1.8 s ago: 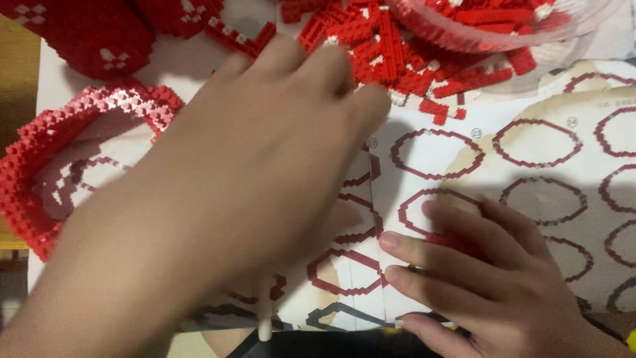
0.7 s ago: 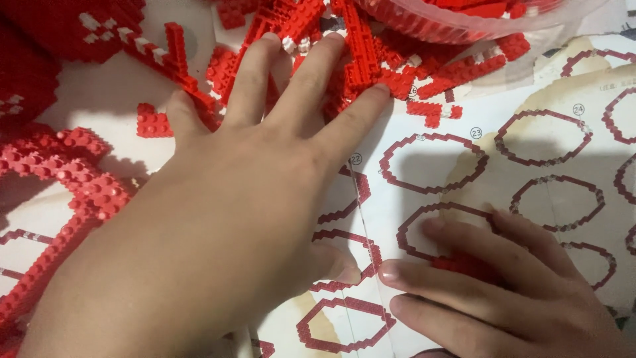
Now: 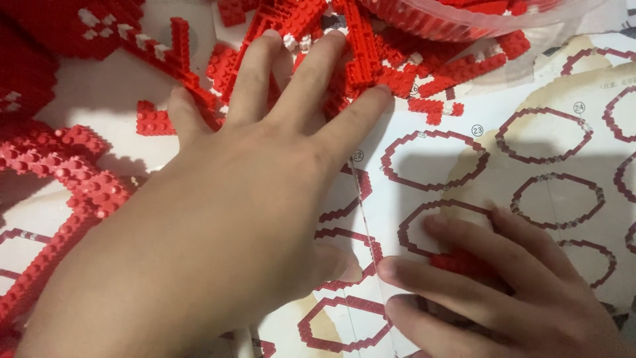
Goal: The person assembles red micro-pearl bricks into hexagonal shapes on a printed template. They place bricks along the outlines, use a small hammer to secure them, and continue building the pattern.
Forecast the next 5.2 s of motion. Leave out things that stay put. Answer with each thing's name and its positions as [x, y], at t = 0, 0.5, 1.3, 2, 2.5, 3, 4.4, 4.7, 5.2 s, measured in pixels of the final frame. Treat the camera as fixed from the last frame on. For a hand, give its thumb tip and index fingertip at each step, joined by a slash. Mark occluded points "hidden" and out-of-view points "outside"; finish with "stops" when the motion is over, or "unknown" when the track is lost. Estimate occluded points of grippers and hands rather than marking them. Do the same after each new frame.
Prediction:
L-shaped red and white brick piece: [159, 52] [175, 47] [180, 60] stops
left hand: [346, 258]/[378, 100] [375, 262]/[376, 106] [362, 257]/[393, 107] [354, 259]/[425, 98] [375, 275]/[420, 93] [372, 264]/[427, 104] [367, 263]/[425, 115] [370, 271]/[431, 107] [367, 265]/[428, 116]
right hand: [410, 315]/[395, 314] [415, 317]/[395, 308] [419, 302]/[413, 329] [408, 309]/[399, 262] [409, 310]/[400, 264] [413, 298]/[399, 263] [396, 322]/[380, 313] [395, 319]/[379, 313] [388, 321]/[376, 308]

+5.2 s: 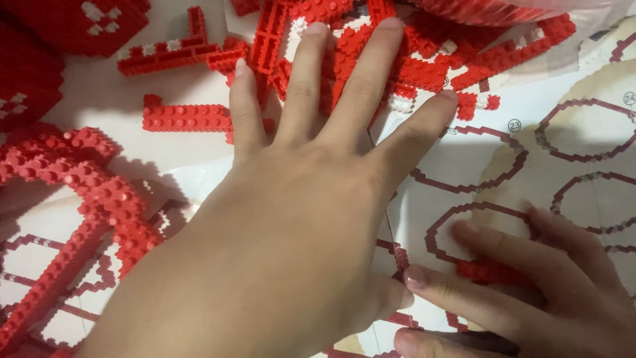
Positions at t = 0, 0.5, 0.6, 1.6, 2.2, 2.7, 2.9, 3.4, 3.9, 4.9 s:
left hand: [375, 271]/[442, 113] [363, 266]/[440, 111] [369, 265]/[442, 109] [365, 270]/[439, 116] [362, 273]/[438, 120] [393, 291]/[446, 117] [391, 287]/[444, 114] [391, 289]/[444, 114] [378, 282]/[449, 119] [391, 294]/[451, 114]
right hand: [397, 333]/[384, 320] [402, 342]/[393, 325] [405, 342]/[393, 325] outside/[401, 328] [421, 334]/[419, 326] [434, 328]/[438, 328] [434, 309]/[417, 274] [447, 343]/[435, 333] [448, 342]/[440, 331] [453, 340]/[447, 340]

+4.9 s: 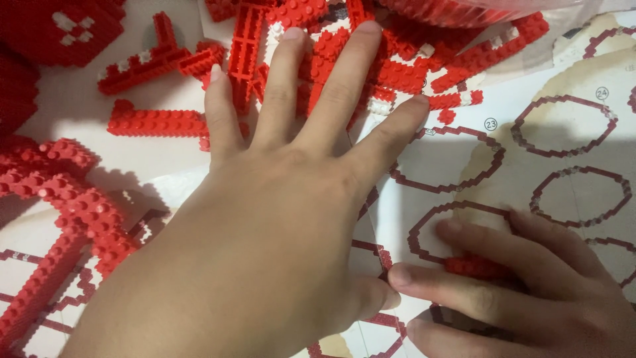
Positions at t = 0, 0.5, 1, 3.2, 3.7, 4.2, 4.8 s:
left hand: [371, 291]/[418, 111] [379, 294]/[415, 108] [385, 296]/[422, 110] [380, 289]/[417, 109] stops

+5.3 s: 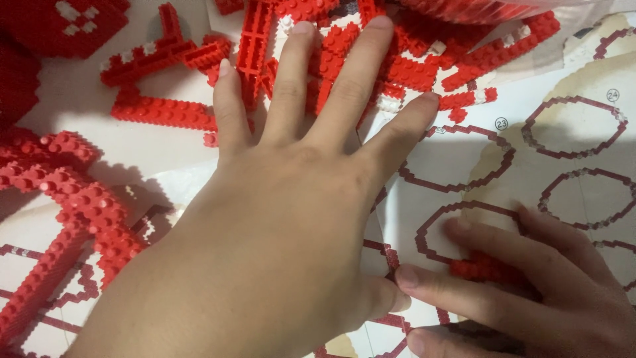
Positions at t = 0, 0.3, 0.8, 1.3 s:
right hand: [419, 333]/[409, 276] [424, 352]/[409, 316] [421, 356]/[417, 338] [421, 347]/[398, 335]

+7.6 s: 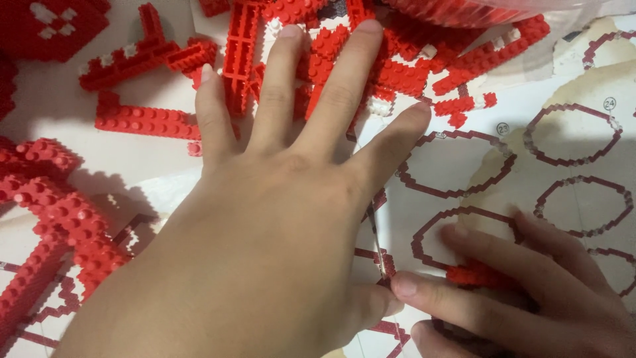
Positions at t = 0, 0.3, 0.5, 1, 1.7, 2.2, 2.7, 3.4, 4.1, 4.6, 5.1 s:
left hand: [373, 292]/[417, 123] [388, 295]/[414, 119] [377, 298]/[420, 121] [374, 301]/[440, 149] [371, 300]/[458, 153] outside outside outside/[513, 336] [498, 343]/[496, 317] [475, 347]/[478, 301] outside/[480, 314]

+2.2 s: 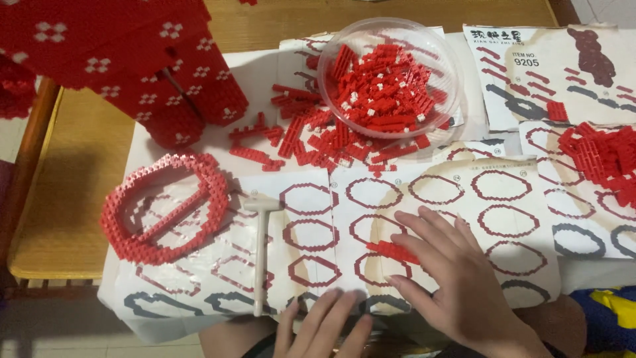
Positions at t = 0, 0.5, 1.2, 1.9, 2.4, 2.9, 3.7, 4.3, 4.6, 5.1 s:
small red brick piece: hidden hidden hidden hidden hidden hidden [386, 124] [394, 212] [391, 243] [399, 251]
left hand: [367, 328]/[369, 318] [386, 314]/[386, 290] [388, 307]/[389, 271] [396, 299]/[384, 263] [380, 298]/[383, 263] [378, 301]/[382, 270] [377, 304]/[384, 273] [390, 263]/[365, 231] [383, 242]/[370, 274] [389, 250]/[380, 279]
right hand: [391, 277]/[393, 242] [394, 281]/[398, 243] [402, 283]/[407, 234] [423, 264]/[423, 231] [442, 142]/[442, 133] [419, 72]/[408, 63] [382, 141]/[378, 130] [408, 231]/[404, 217] [399, 243]/[389, 248] [415, 252]/[401, 257]

